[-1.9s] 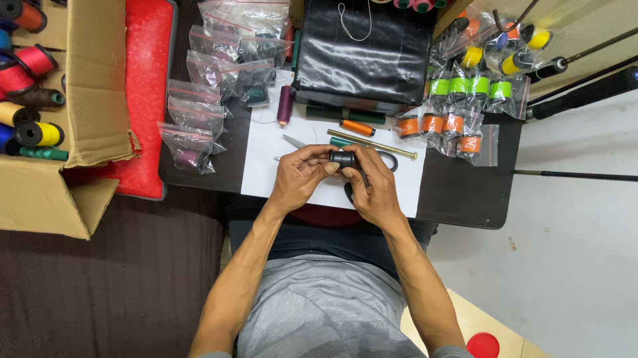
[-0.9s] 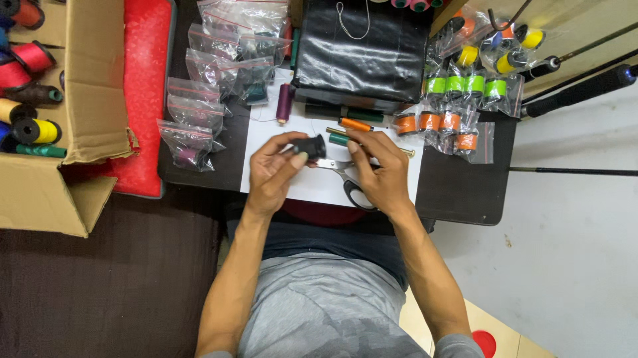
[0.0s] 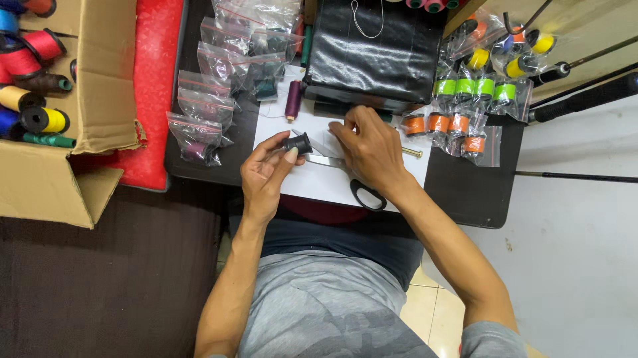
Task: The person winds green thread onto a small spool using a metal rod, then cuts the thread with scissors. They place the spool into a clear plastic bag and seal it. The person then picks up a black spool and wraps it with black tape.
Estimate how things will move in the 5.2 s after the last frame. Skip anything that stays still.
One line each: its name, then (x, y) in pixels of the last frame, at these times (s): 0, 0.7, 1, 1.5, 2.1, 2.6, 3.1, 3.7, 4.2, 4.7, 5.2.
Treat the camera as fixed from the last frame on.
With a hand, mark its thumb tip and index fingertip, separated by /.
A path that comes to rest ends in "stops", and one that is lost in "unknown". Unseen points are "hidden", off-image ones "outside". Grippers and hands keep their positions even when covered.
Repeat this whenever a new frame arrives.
small black spool: (297, 145) (303, 148) (311, 153) (338, 156) (355, 173) (353, 174) (353, 175) (358, 181) (358, 186) (353, 186) (348, 179)
left hand: (294, 154)/(289, 134) (300, 160)/(295, 138) (307, 163)/(301, 138) (328, 169)/(330, 143) (355, 196)/(352, 153) (353, 189)/(350, 154) (351, 191)/(348, 155) (354, 192)/(356, 162) (350, 192)/(355, 167) (347, 195)/(350, 161) (340, 187)/(345, 162)
right hand: (337, 125)/(336, 131) (357, 160)/(354, 160) (367, 168)/(364, 168) (373, 185)/(368, 184) (376, 178)/(374, 176) (380, 165)/(380, 163) (381, 162)/(380, 161) (379, 158)/(378, 154) (375, 153)/(374, 151) (367, 161)/(363, 156) (384, 178)/(377, 152)

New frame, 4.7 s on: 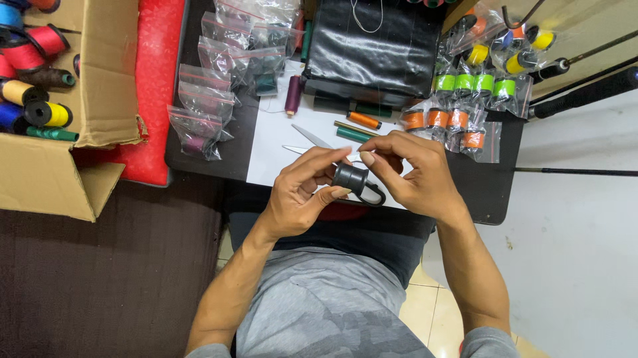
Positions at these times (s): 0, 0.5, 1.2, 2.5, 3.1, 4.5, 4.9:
small black spool: (350, 178) (345, 171) (344, 178) (337, 150) (338, 150) (356, 161) (358, 170)
left hand: (344, 187)/(347, 153) (338, 179)/(342, 154) (336, 184)/(347, 163) (334, 158)/(330, 136) (337, 161)/(329, 141) (354, 169)/(352, 141) (354, 180)/(352, 147)
right hand: (364, 153)/(360, 148) (381, 170)/(374, 144) (360, 172)/(345, 146) (343, 167)/(348, 162) (346, 167)/(343, 167) (371, 182)/(368, 187) (370, 176)/(372, 172)

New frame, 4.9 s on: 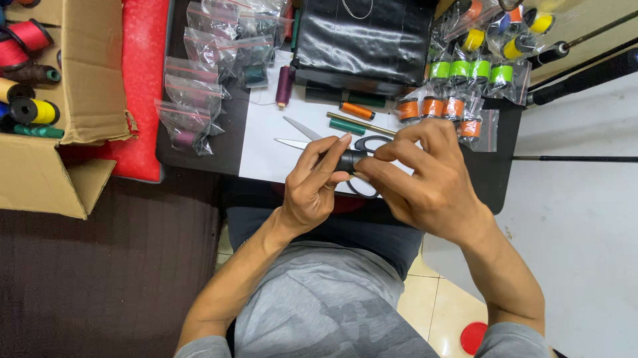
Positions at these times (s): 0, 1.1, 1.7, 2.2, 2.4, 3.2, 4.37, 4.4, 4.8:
small black spool: (350, 161) (369, 145) (400, 142) (415, 141) (416, 141) (411, 139) (418, 142) stops
left hand: (346, 172)/(343, 138) (366, 165)/(362, 133) (400, 156)/(401, 131) (414, 151)/(417, 128) (414, 152)/(413, 125) (406, 146)/(403, 128) (416, 145)/(414, 132) stops
right hand: (360, 167)/(363, 163) (382, 162)/(381, 159) (424, 133)/(423, 131) (443, 119)/(439, 116) (448, 115)/(443, 114) (438, 117)/(429, 116) (465, 119)/(457, 123) (465, 118)/(457, 121) (461, 116)/(455, 114)

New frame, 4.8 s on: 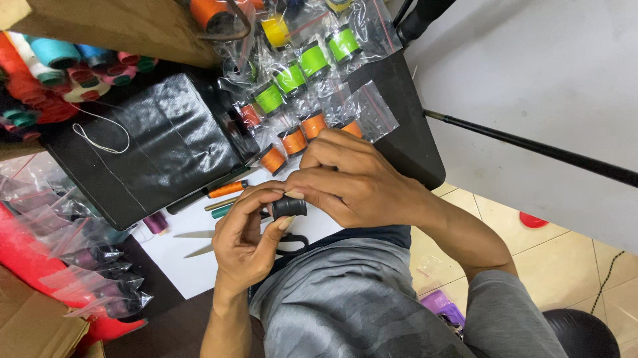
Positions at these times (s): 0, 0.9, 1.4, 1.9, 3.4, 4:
small black spool: (287, 207) (248, 233) (217, 265) (216, 292) (216, 279) (206, 292)
left hand: (285, 218)/(279, 197) (250, 247)/(234, 226) (228, 279)/(201, 261) (232, 307)/(201, 287) (233, 294)/(203, 278) (213, 300)/(197, 287)
right hand: (293, 185)/(286, 184) (260, 231)/(266, 235) (237, 297)/(239, 293) (236, 307)/(233, 295) (247, 284)/(243, 278) (244, 305)/(241, 306)

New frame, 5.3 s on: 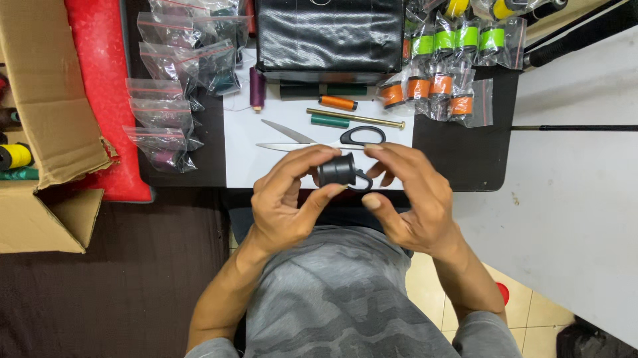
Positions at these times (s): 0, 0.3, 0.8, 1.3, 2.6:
small black spool: (336, 171) (344, 185) (345, 189) (345, 191) (353, 183)
left hand: (342, 185)/(330, 151) (347, 197)/(341, 165) (346, 201)/(346, 170) (345, 203)/(345, 176) (343, 204)/(342, 172)
right hand: (365, 194)/(369, 156) (356, 199)/(356, 162) (360, 203)/(355, 163) (362, 203)/(351, 167) (370, 176)/(352, 167)

